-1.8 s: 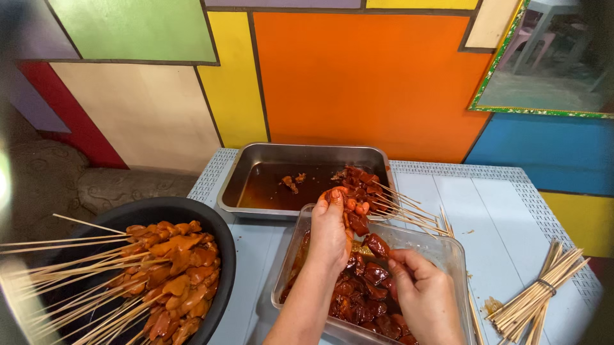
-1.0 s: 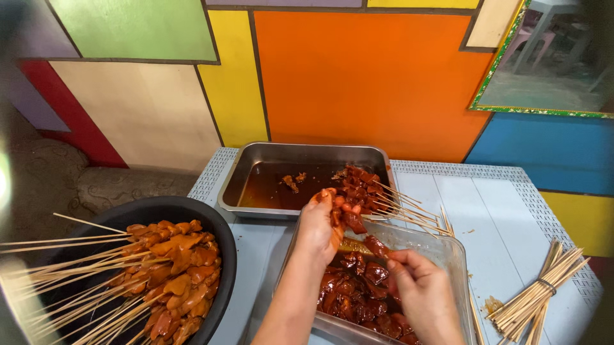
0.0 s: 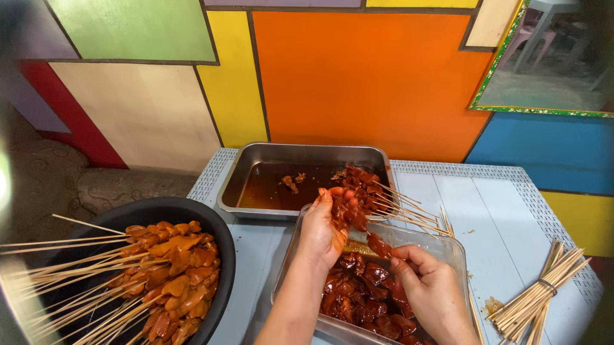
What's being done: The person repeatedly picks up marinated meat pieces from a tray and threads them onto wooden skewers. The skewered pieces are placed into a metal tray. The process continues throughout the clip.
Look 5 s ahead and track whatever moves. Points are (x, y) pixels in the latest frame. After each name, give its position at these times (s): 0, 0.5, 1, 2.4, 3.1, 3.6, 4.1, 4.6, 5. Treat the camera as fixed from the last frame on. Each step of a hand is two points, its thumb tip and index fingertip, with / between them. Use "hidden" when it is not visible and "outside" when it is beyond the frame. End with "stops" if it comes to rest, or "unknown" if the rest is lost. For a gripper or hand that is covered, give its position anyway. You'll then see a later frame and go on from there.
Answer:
wooden skewer with meat: (370, 236) (387, 230) (391, 240) (387, 237) (386, 237) (388, 240) (382, 249) (382, 241) (378, 250)
marinated meat piece: (341, 210) (356, 209) (349, 222) (353, 207) (349, 213) (351, 218) (350, 229) (352, 216) (345, 223)
left hand: (325, 187)/(339, 186) (368, 221)/(367, 199) (354, 206)/(360, 211) (351, 204)/(354, 193) (347, 213)/(357, 204) (347, 218)/(357, 214) (360, 222)/(367, 227) (335, 223)/(358, 238) (330, 207)/(346, 209)
right hand: (393, 260)/(389, 263) (409, 256)/(402, 260) (417, 262)/(411, 268) (413, 259)/(409, 262) (413, 257)/(409, 261) (416, 260)/(413, 264) (406, 268)/(401, 270) (409, 266)/(402, 270) (402, 273)/(398, 279)

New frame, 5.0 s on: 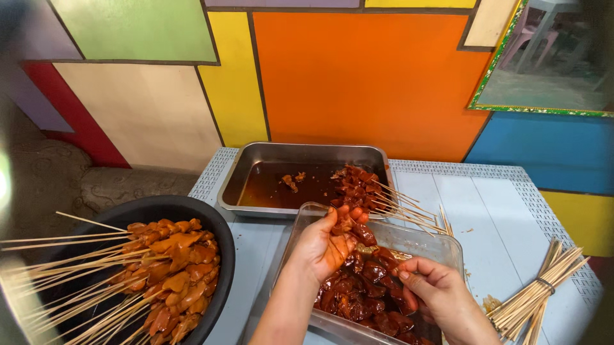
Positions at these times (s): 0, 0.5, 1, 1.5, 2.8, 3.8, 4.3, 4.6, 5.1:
wooden skewer with meat: (377, 249) (372, 258) (373, 256) (378, 253) (378, 227) (356, 228) (355, 223) (352, 236) (363, 238)
marinated meat piece: (344, 222) (343, 230) (348, 220) (356, 217) (362, 193) (341, 195) (334, 190) (337, 198) (348, 200)
left hand: (330, 207)/(346, 208) (331, 213)/(339, 211) (341, 200)/(346, 194) (351, 199)/(359, 194) (354, 182)/(362, 180) (328, 177)/(336, 181) (312, 186)/(337, 183) (332, 191)/(343, 193) (341, 198)/(355, 197)
right hand: (401, 272)/(397, 278) (398, 284)/(394, 284) (400, 283)/(395, 278) (399, 279)/(395, 279) (396, 254)/(392, 252) (364, 246)/(360, 236) (380, 263)/(375, 256) (368, 270)/(362, 265) (374, 269)/(370, 270)

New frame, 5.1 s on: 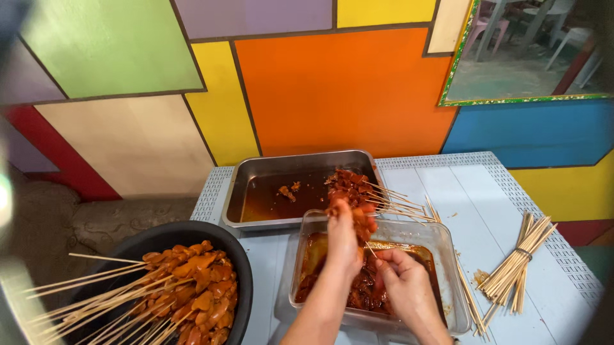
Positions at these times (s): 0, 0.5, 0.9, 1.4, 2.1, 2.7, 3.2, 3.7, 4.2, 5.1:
wooden skewer with meat: (365, 236) (366, 189) (367, 195) hidden hidden hidden hidden hidden hidden hidden
wooden skewer: hidden hidden hidden hidden hidden (481, 229) (414, 252) (414, 250) (436, 257) (412, 256)
marinated meat piece: (345, 203) (345, 179) hidden hidden hidden hidden hidden hidden hidden hidden
marinated meat piece: hidden hidden hidden hidden hidden hidden (383, 239) (368, 234) (372, 249) (368, 226)
left hand: (340, 202)/(351, 199) (363, 235)/(353, 230) (379, 288)/(360, 260) (365, 312)/(364, 270) (396, 276)/(405, 269) (407, 288)/(412, 277) (378, 227)/(389, 226) (370, 244)/(378, 237) (374, 257)/(386, 257) (354, 223)/(377, 235)
right hand: (379, 262)/(374, 263) (391, 190)/(389, 190) (392, 198)/(389, 199) (447, 251)/(458, 248) (451, 248)/(457, 249) (479, 231)/(479, 231) (430, 278)/(421, 259) (446, 271)/(434, 260) (450, 262)/(440, 255) (425, 270)/(416, 261)

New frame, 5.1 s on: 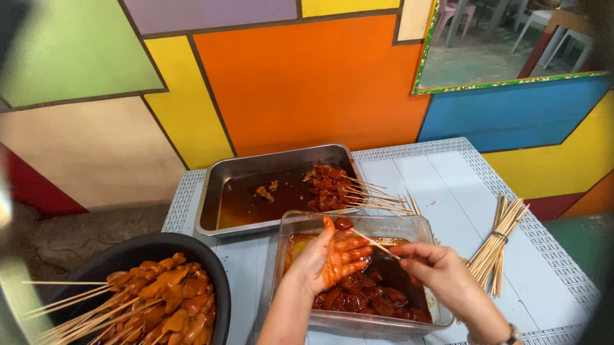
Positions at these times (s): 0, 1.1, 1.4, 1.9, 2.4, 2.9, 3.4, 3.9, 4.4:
wooden skewer: (389, 251) (361, 255) (359, 253) (360, 249) (359, 245) (349, 240) (338, 234) (362, 238) (361, 249)
marinated meat piece: (343, 224) (331, 221) (333, 219) (336, 220) (340, 217) (341, 215) (328, 212) (353, 227) (354, 243)
left hand: (329, 222)/(353, 233) (319, 211)/(327, 208) (321, 208)/(328, 205) (324, 205)/(333, 208) (328, 199)/(337, 201) (330, 196)/(340, 200) (313, 198)/(324, 198) (319, 245)/(320, 243) (323, 268)/(323, 261)
right hand: (401, 264)/(393, 256) (373, 271)/(371, 269) (373, 271)/(371, 264) (370, 264)/(372, 260) (365, 254)/(364, 253) (356, 250)/(351, 251) (353, 257)/(345, 254) (382, 261)/(371, 251) (383, 274)/(373, 264)

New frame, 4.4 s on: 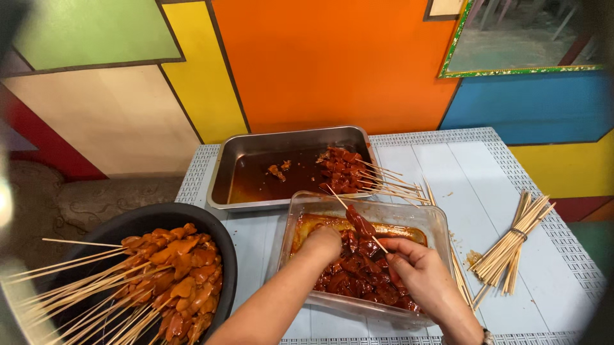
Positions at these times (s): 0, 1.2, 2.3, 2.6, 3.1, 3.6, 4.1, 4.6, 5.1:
wooden skewer: (367, 231) (370, 241) (366, 237) (364, 237) (363, 233) (373, 223) (395, 227) (399, 229) (382, 238)
marinated meat piece: (361, 224) (364, 236) (361, 232) (360, 232) (360, 231) (372, 221) (396, 228) (399, 229) (386, 241)
marinated meat piece: hidden (324, 192) (333, 190) (334, 189) (346, 208) (361, 205) (381, 210) (384, 211) (366, 223)
marinated meat piece: hidden hidden hidden hidden hidden hidden hidden (363, 241) (338, 203)
left hand: (328, 248)/(328, 240) (317, 190)/(322, 180) (322, 181)/(338, 179) (326, 185)/(334, 180) (341, 194)/(351, 194) (354, 194)/(369, 200) (368, 248)/(374, 240) (362, 239)/(365, 235) (333, 195)/(339, 189)
right hand: (389, 257)/(379, 247) (397, 269)/(390, 261) (389, 265)/(384, 254) (385, 267)/(381, 256) (379, 261)/(374, 254) (392, 254)/(385, 243) (421, 260)/(409, 250) (424, 259)/(413, 251) (415, 271)/(404, 263)

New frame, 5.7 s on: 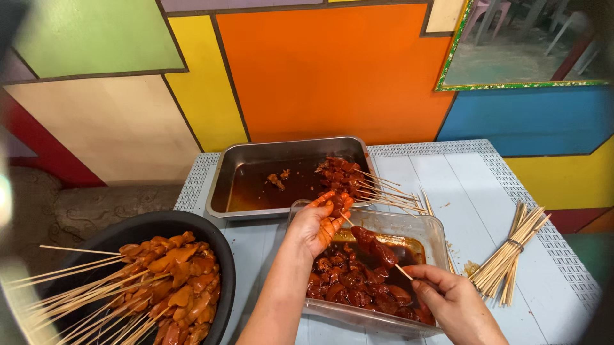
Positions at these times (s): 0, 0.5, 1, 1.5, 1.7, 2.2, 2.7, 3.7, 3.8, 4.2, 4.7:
wooden skewer: (381, 251) (383, 252) (380, 252) (383, 247) (383, 248) (389, 251) (383, 246) (394, 252) (393, 251) (384, 255) (377, 256)
marinated meat piece: (384, 254) (385, 254) (383, 256) (388, 251) (388, 252) (394, 255) (387, 251) (399, 255) (398, 254) (388, 258) (380, 259)
marinated meat piece: (336, 205) (335, 206) (341, 208) (344, 209) (343, 213) (345, 223) (334, 208) (337, 215) stops
left hand: (329, 203)/(335, 193) (329, 204)/(336, 193) (334, 207)/(342, 197) (344, 214)/(350, 198) (351, 229)/(359, 209) (340, 226)/(346, 218) (331, 205)/(343, 206) (342, 211)/(343, 218) (344, 213)/(345, 219) (343, 215)/(345, 223) (335, 203)/(345, 214)
right hand: (413, 284)/(404, 277) (414, 283)/(405, 275) (413, 283)/(404, 275) (419, 280)/(409, 272) (420, 280)/(410, 273) (425, 281)/(416, 274) (419, 281)/(411, 272) (433, 280)/(423, 272) (431, 280)/(421, 274) (422, 284)/(412, 279) (408, 286)/(402, 281)

